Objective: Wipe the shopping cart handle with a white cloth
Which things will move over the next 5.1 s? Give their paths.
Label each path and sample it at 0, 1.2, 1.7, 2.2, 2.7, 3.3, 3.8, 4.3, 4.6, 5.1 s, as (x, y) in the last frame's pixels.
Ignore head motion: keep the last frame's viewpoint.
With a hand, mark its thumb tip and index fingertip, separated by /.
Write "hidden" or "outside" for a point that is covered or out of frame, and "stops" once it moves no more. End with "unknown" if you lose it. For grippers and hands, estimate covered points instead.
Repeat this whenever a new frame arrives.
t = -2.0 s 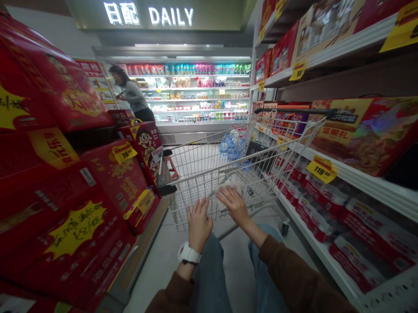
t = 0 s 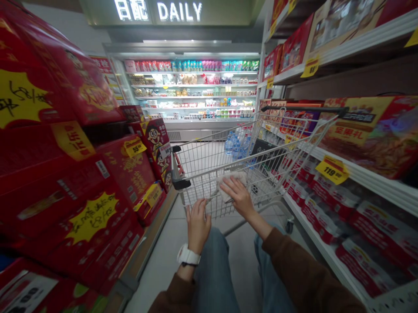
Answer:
white cloth: (233, 183) (223, 194) (218, 195) (215, 197) (207, 200) (202, 201) (209, 184) (215, 179) (216, 180) (220, 177)
left hand: (204, 214)/(208, 200) (192, 218)/(196, 201) (191, 220)/(195, 200) (183, 221)/(185, 201) (184, 223)/(186, 201) (183, 222)/(186, 201) (187, 221)/(189, 200) stops
right hand: (237, 196)/(220, 186) (225, 206)/(209, 197) (219, 206)/(204, 199) (216, 206)/(201, 200) (204, 209)/(192, 202) (201, 207)/(187, 199) (208, 195)/(193, 186) (214, 191)/(199, 183) (216, 191)/(201, 184) (220, 188)/(204, 180)

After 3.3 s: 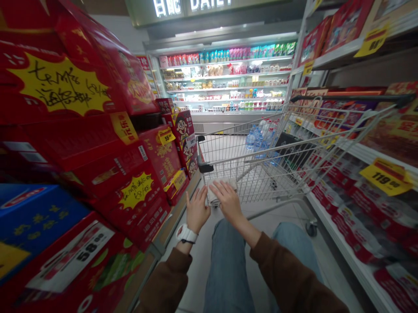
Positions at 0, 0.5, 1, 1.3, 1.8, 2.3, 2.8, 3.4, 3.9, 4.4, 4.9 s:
white cloth: (223, 190) (230, 174) (237, 170) (237, 172) (242, 168) (244, 169) (249, 169) (256, 163) (258, 166) (263, 164) (272, 159)
left hand: (205, 206)/(208, 188) (208, 205)/(210, 187) (208, 205)/(211, 187) (208, 204)/(212, 187) (208, 204)/(211, 187) (216, 199)/(217, 182) (228, 187)/(228, 169) stops
right hand: (221, 195)/(209, 186) (228, 185)/(216, 174) (234, 182)/(221, 172) (237, 182)/(223, 173) (241, 179)/(226, 170) (246, 180)/(231, 171) (251, 180)/(236, 169) (258, 177)/(242, 164) (261, 178)/(245, 166) (268, 176)/(250, 165) (274, 174)/(257, 161)

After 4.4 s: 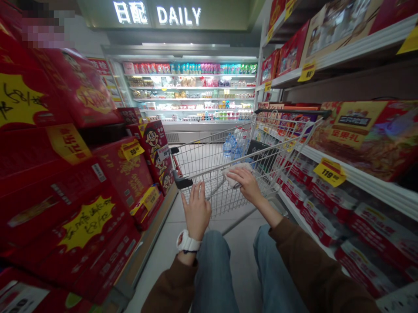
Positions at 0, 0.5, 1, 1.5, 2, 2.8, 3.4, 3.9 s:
white cloth: (239, 173) (246, 168) (250, 170) (251, 168) (258, 169) (256, 165) (259, 165) (251, 165)
metal wire shopping cart: (239, 169) (239, 169) (238, 170) (237, 169) (237, 168) (236, 168) (234, 169) (227, 170)
left hand: (204, 201)/(204, 183) (204, 200)/(205, 183) (205, 199)/(204, 183) (227, 194)/(226, 178) (233, 186)/(233, 170) (231, 186)/(232, 171) (225, 190)/(227, 174) (211, 192)/(213, 176)
right hand: (244, 184)/(227, 175) (249, 181)/(233, 171) (254, 181)/(238, 170) (257, 179)/(239, 170) (264, 180)/(247, 170) (261, 176)/(245, 165) (263, 177)/(247, 166) (256, 177)/(240, 165)

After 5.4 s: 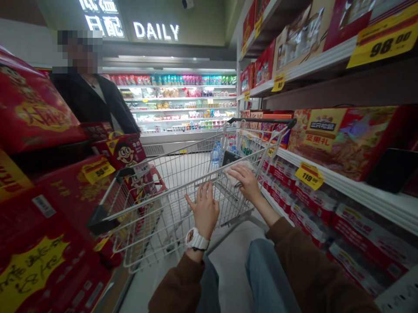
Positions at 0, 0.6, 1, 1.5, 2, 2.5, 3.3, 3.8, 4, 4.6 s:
white cloth: (240, 171) (246, 170) (250, 168) (258, 165) (258, 161) (256, 169) (261, 181) (273, 178) (275, 177) (251, 166)
left hand: (212, 199)/(212, 182) (212, 199)/(212, 183) (211, 199)/(211, 183) (210, 198)/(210, 184) (209, 201)/(210, 184) (200, 206)/(201, 186) (224, 202)/(226, 185) (225, 200)/(227, 184) (227, 200)/(228, 183) (235, 201)/(236, 183)
right hand: (243, 184)/(227, 174) (250, 180)/(235, 170) (254, 177)/(240, 168) (262, 172)/(249, 163) (263, 161)/(256, 163) (262, 168)/(255, 170) (260, 193)/(243, 181) (274, 189)/(257, 175) (277, 187)/(261, 172) (255, 179)/(238, 166)

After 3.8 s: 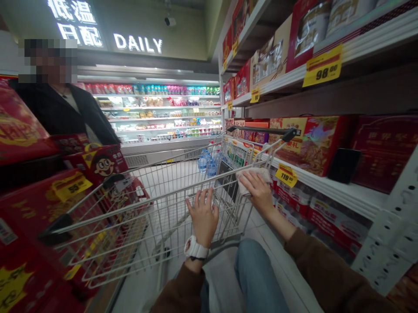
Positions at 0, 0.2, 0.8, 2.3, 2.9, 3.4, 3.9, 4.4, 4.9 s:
white cloth: (253, 180) (255, 178) (233, 170) (257, 159) (221, 172) (217, 173) (222, 168) (208, 181) (199, 192)
metal wire shopping cart: (183, 196) (183, 195) (186, 195) (203, 190) (197, 191) (197, 187) (193, 186) (190, 187) (189, 187)
left hand: (211, 205)/(212, 189) (213, 204)/(213, 187) (220, 204)/(221, 187) (193, 202)/(190, 186) (189, 199)/(189, 186) (168, 206)/(166, 198) (164, 215)/(165, 205) (182, 218)/(183, 202) (187, 216)/(182, 198)
right hand: (255, 189)/(239, 178) (257, 188)/(243, 175) (237, 181)/(221, 171) (254, 167)/(246, 156) (223, 185)/(208, 173) (216, 183)/(204, 171) (222, 176)/(212, 167) (211, 191)/(196, 183) (204, 203)/(186, 193)

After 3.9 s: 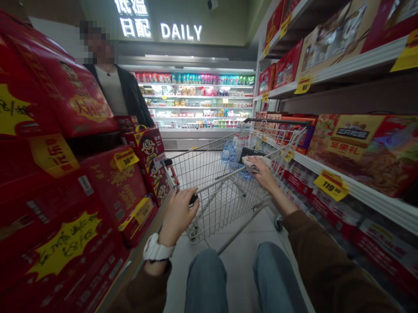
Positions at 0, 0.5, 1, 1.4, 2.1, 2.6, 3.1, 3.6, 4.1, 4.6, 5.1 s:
white cloth: (256, 163) (242, 174) (233, 184) (250, 175) (263, 184) (286, 190) (283, 188) (302, 188) (266, 180) (257, 183) (241, 184)
metal wire shopping cart: (226, 177) (224, 177) (223, 177) (225, 175) (237, 176) (243, 178) (248, 178) (255, 178) (254, 176) (256, 180) (251, 181)
left hand: (198, 199)/(199, 189) (215, 206)/(216, 191) (219, 205)/(216, 186) (219, 211)/(219, 190) (245, 213)/(251, 188) (231, 198)/(229, 178) (236, 193)/(238, 181) (228, 192)/(229, 174) (225, 186)/(228, 175) (229, 194)/(232, 179) (213, 194)/(219, 177)
right hand: (255, 172)/(246, 160) (243, 185)/(230, 174) (235, 195)/(220, 183) (252, 184)/(239, 173) (265, 193)/(253, 180) (284, 205)/(274, 182) (283, 203)/(268, 181) (294, 199)/(289, 177) (264, 190)/(251, 173) (253, 195)/(245, 175) (239, 196)/(230, 175)

